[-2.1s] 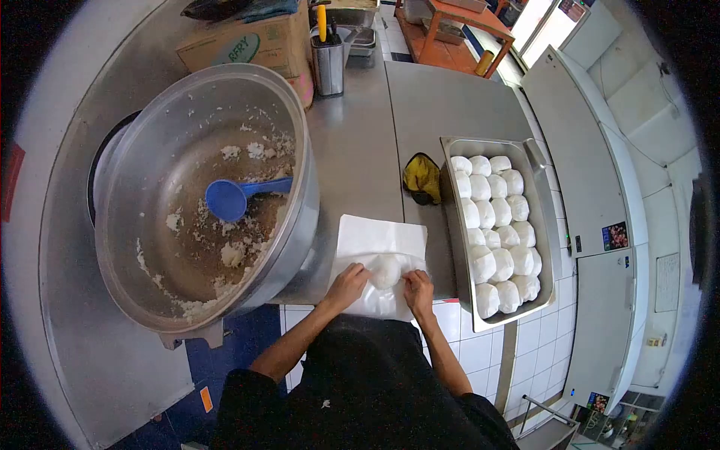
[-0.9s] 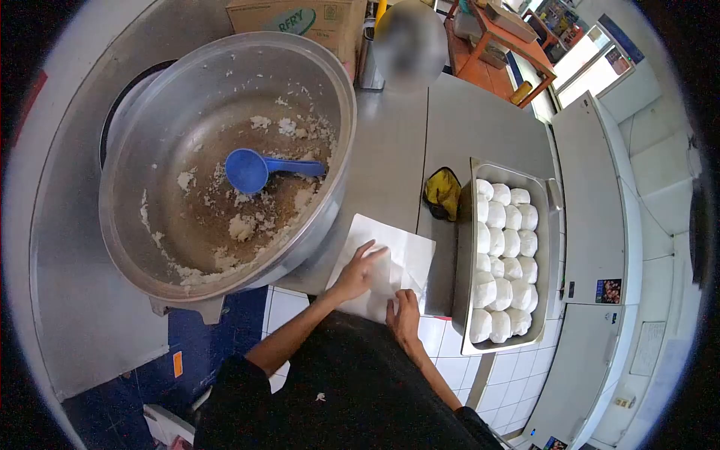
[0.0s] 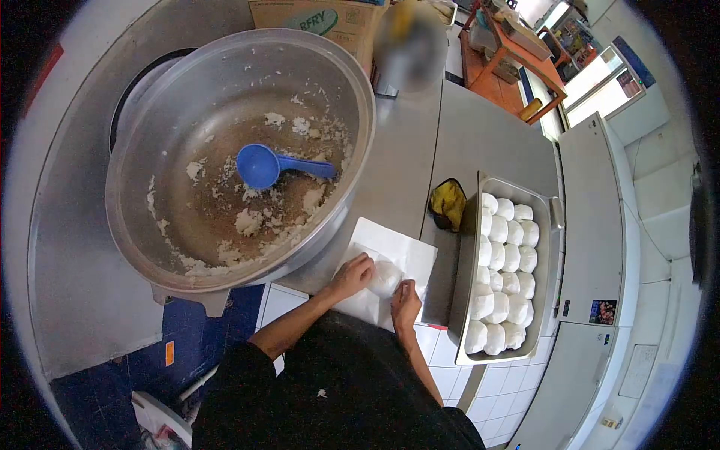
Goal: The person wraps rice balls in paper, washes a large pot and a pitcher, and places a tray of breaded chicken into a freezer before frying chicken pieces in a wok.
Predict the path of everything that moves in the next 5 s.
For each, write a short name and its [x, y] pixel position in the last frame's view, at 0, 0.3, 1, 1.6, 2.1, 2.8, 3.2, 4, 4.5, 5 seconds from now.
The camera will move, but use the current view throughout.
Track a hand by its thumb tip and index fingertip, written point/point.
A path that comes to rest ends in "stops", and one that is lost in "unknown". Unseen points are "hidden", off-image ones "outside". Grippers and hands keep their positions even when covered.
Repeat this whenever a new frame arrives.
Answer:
rice ball in white paper: [385, 278] [383, 279] [384, 279] [383, 279] [386, 282] [432, 267] [533, 329] [532, 344] [529, 332] [529, 332]
blue plastic rice scoop: [263, 165] [263, 165] [263, 165] [263, 165] [263, 165] [263, 165] [263, 165] [263, 165] [273, 173] [261, 129]
left hand: [371, 272]/[370, 267] [363, 282]/[370, 275] [379, 257]/[382, 253] [382, 259]/[390, 251] [367, 283]/[372, 274] [420, 270]/[420, 259] [504, 331]/[507, 316] [472, 296]/[478, 276] [294, 160]/[294, 156] [258, 123]/[257, 106]
right hand: [399, 289]/[403, 286] [393, 307]/[396, 298] [403, 283]/[410, 274] [398, 281]/[401, 272] [394, 295]/[402, 285] [435, 270]/[441, 262] [534, 321]/[535, 318] [533, 326]/[537, 320] [493, 289]/[496, 284] [427, 234]/[426, 231]

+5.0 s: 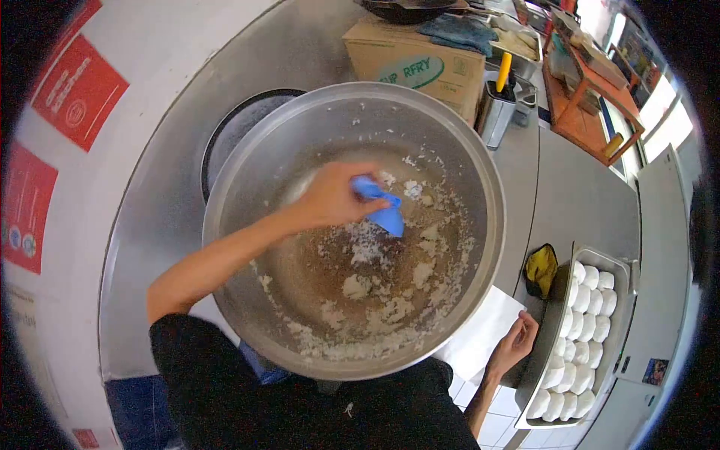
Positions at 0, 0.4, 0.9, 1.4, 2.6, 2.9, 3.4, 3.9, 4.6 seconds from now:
blue plastic rice scoop: [384, 213] [389, 254] [420, 234] [405, 179] [366, 304] [321, 297] [293, 226] [328, 310] [353, 307]
left hand: [382, 206]/[379, 185] [376, 260]/[388, 222] [399, 237]/[424, 221] [392, 165]/[397, 164] [374, 284]/[376, 286] [326, 279]/[330, 286] [292, 211]/[292, 210] [330, 289]/[338, 294] [355, 294]/[366, 299]
right hand: [523, 321]/[523, 317] [502, 301]/[507, 283] [469, 319]/[464, 297] [467, 322]/[463, 300] [473, 318]/[467, 296] [471, 318]/[465, 297] [472, 318]/[465, 298] [469, 318]/[465, 300] [475, 318]/[467, 295]

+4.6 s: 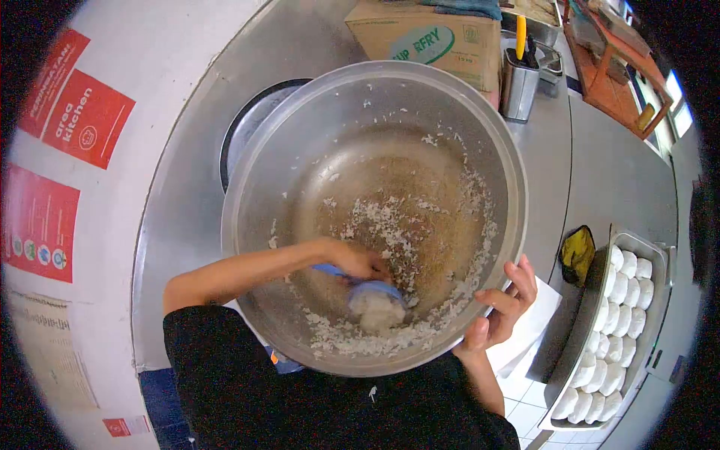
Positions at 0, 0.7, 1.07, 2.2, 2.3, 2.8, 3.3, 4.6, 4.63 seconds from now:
blue plastic rice scoop: [372, 297] [359, 255] [399, 277] [512, 354] [501, 346] [524, 330] [508, 354] hidden hidden
large aluminium rice pot: [375, 219] [372, 219] [368, 221] [355, 206] [355, 206] [355, 206] [355, 206] [334, 212] [328, 215]
stack of white wrapping papers: [524, 324] [524, 324] [524, 324] [505, 313] [508, 315] [503, 307] [502, 351] hidden hidden
left hand: [373, 284]/[386, 288] [351, 245]/[365, 246] [398, 256]/[406, 253] [503, 341]/[512, 357] [492, 337]/[502, 340] [519, 339]/[519, 315] [440, 376]/[447, 369] [260, 394]/[254, 400] [252, 402]/[248, 407]
right hand: [485, 321]/[481, 292] [484, 321]/[484, 293] [483, 324]/[483, 295] [511, 358]/[520, 356] [518, 358]/[524, 356] [512, 354]/[516, 352] [533, 356]/[541, 347] [347, 50]/[380, 45] [345, 42]/[379, 38]

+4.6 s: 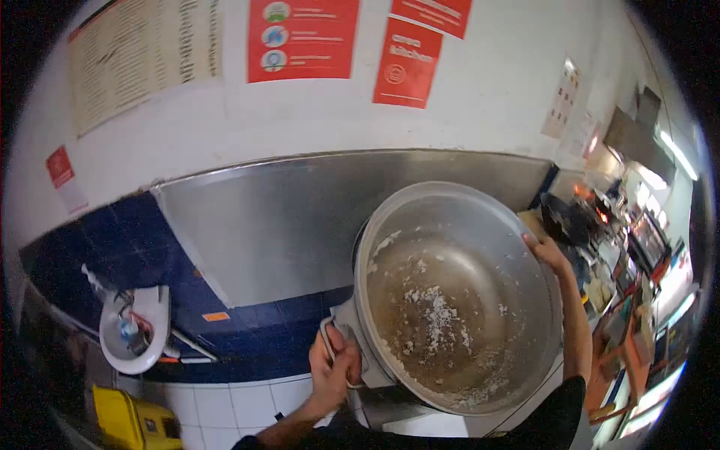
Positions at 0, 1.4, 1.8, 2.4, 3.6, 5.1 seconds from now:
large aluminium rice pot: [457, 298] hidden hidden hidden outside hidden

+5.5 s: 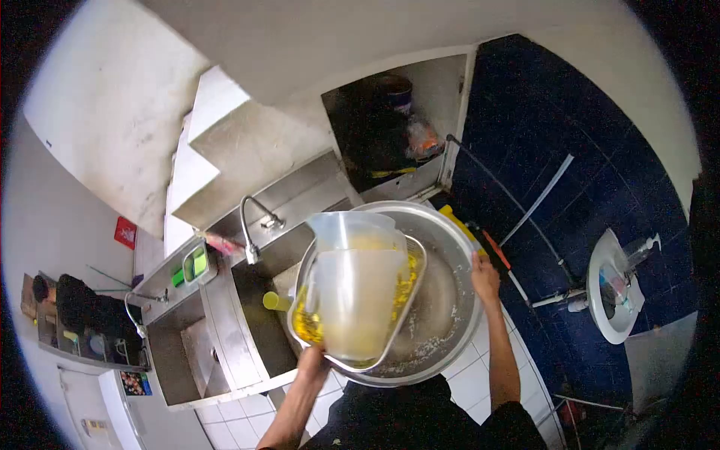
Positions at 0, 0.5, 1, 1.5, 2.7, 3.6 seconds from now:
large aluminium rice pot: [405, 295] [389, 291] [397, 293] [403, 298] [370, 286] [294, 272]
greasy steel tray with clear plastic pitchers: [357, 295] [396, 287] [382, 287] stops
yellow-green plastic cup: [274, 301] [274, 301] [272, 300] [281, 305] [407, 325] [407, 325]
left hand: [327, 339]/[331, 330] [351, 306]/[337, 303] [260, 298]/[255, 296] [275, 303]/[271, 305] [292, 298]/[279, 290] [242, 285]/[244, 291]
right hand: [476, 253]/[479, 260] [473, 252]/[472, 258] [474, 251]/[477, 254] [471, 248]/[477, 252] [456, 238]/[462, 244] [353, 241]/[368, 247]

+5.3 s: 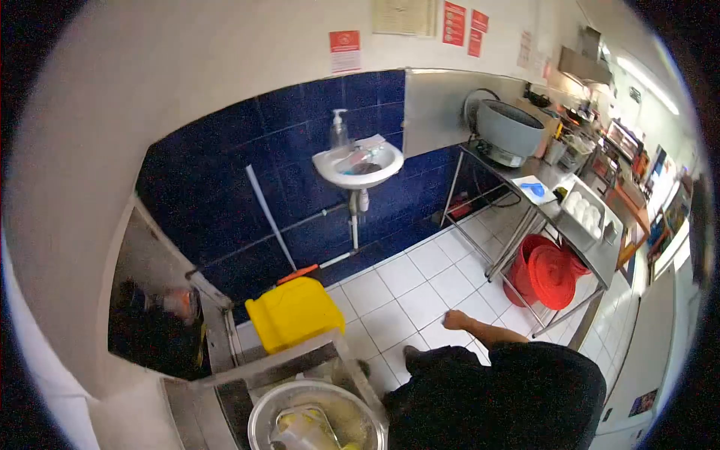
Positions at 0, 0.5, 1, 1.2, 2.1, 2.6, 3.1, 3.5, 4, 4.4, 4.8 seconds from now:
left hand: [227, 444]/[221, 443] [376, 382]/[367, 380] [416, 322]/[417, 326] [418, 300]/[416, 306] [468, 287]/[467, 284] [484, 278]/[479, 284] [505, 256]/[503, 259] [530, 187]/[529, 185] [533, 183]/[535, 177] [533, 180]/[533, 177] [525, 177]/[524, 178]
right hand: [441, 324]/[448, 323] [488, 356]/[490, 359] [654, 239]/[648, 240] [653, 201]/[646, 200] [547, 322]/[542, 322] [532, 327]/[528, 328] [532, 324]/[528, 326] [538, 314]/[537, 317] [537, 196]/[541, 202] [535, 199]/[535, 202] [537, 180]/[535, 181]

